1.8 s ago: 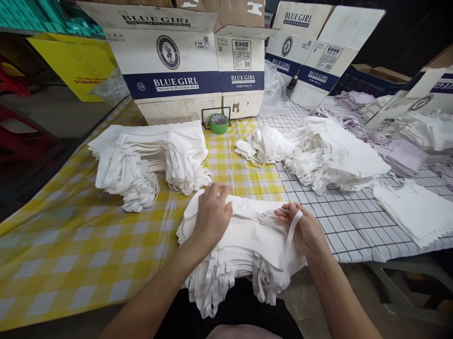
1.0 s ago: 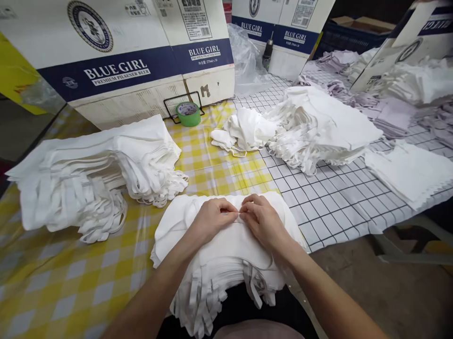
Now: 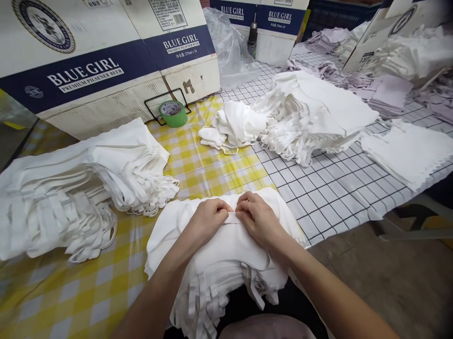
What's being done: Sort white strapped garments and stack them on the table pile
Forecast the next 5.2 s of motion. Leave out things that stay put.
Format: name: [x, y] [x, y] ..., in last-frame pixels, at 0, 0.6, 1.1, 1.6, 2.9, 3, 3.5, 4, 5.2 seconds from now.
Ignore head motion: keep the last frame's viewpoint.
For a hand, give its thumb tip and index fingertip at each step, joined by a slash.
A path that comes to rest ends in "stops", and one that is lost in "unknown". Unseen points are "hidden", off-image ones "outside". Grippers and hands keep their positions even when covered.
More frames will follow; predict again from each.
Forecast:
white strapped camisole top: [228, 229] [228, 229] [227, 228] [231, 231] [206, 253] [209, 250] [212, 250] [215, 247] [220, 237]
left hand: [226, 213]/[234, 216] [230, 214]/[233, 218] [229, 214]/[232, 218] [229, 214]/[233, 215] [174, 298]/[179, 287] [169, 311]/[173, 296] [168, 328]/[173, 315] outside outside/[175, 336]
right hand: [240, 212]/[239, 219] [242, 210]/[238, 217] [239, 208]/[237, 215] [261, 201]/[254, 205] [265, 258]/[264, 269] [273, 256]/[275, 267] [272, 274]/[263, 270] [278, 277]/[271, 276] [285, 312]/[281, 314]

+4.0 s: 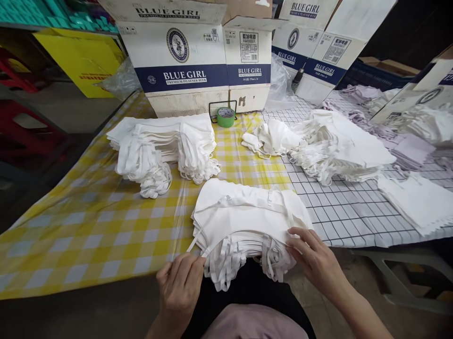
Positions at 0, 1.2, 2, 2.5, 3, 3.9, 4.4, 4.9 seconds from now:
white strapped camisole top: [249, 211] [252, 207] [250, 205] [251, 206] [248, 204] [247, 204] [249, 202] [263, 156]
left hand: [200, 261]/[206, 261] [211, 266]/[212, 259] [220, 234]/[212, 243] [211, 182]/[203, 192] [210, 180]/[207, 181] [214, 183]/[209, 187] [210, 178]/[206, 180] [191, 159]/[188, 154]
right hand: [294, 247]/[288, 245] [295, 272]/[291, 275] [290, 227]/[284, 226] [299, 187]/[296, 193] [290, 187]/[286, 186] [287, 193]/[288, 194] [295, 186]/[290, 192] [345, 179]/[339, 172]

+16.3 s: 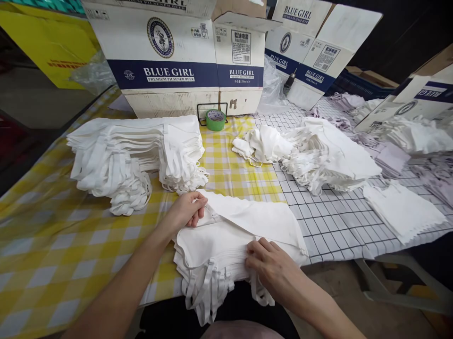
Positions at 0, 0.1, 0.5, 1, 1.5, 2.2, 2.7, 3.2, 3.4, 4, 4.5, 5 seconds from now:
left hand: [210, 199]/[204, 208] [210, 199]/[205, 208] [210, 199]/[205, 208] [210, 199]/[204, 208] [209, 200]/[205, 206] [191, 263]/[188, 249] [189, 271]/[190, 255] [277, 290]/[293, 271] [277, 280]/[288, 283] [280, 300]/[291, 301] [273, 265]/[277, 274] [262, 264]/[265, 253]
right hand: [263, 265]/[254, 271] [262, 261]/[255, 268] [267, 253]/[259, 255] [285, 216]/[284, 214] [284, 215]/[284, 213] [310, 289]/[284, 263] [378, 318]/[337, 275] [368, 307]/[330, 279] [361, 281]/[337, 263] [374, 272]/[353, 256] [373, 317]/[337, 305] [330, 305]/[309, 267]

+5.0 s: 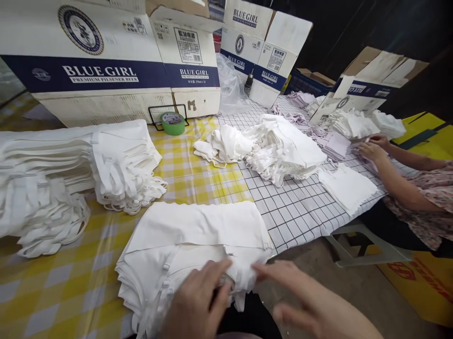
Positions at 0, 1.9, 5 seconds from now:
white strapped camisole top: [198, 232] [194, 259] [50, 148]
left hand: [220, 275]/[224, 262] [106, 320]/outside outside
right hand: [281, 302]/[264, 266] [267, 268]/[268, 273] [121, 113]/[123, 117]

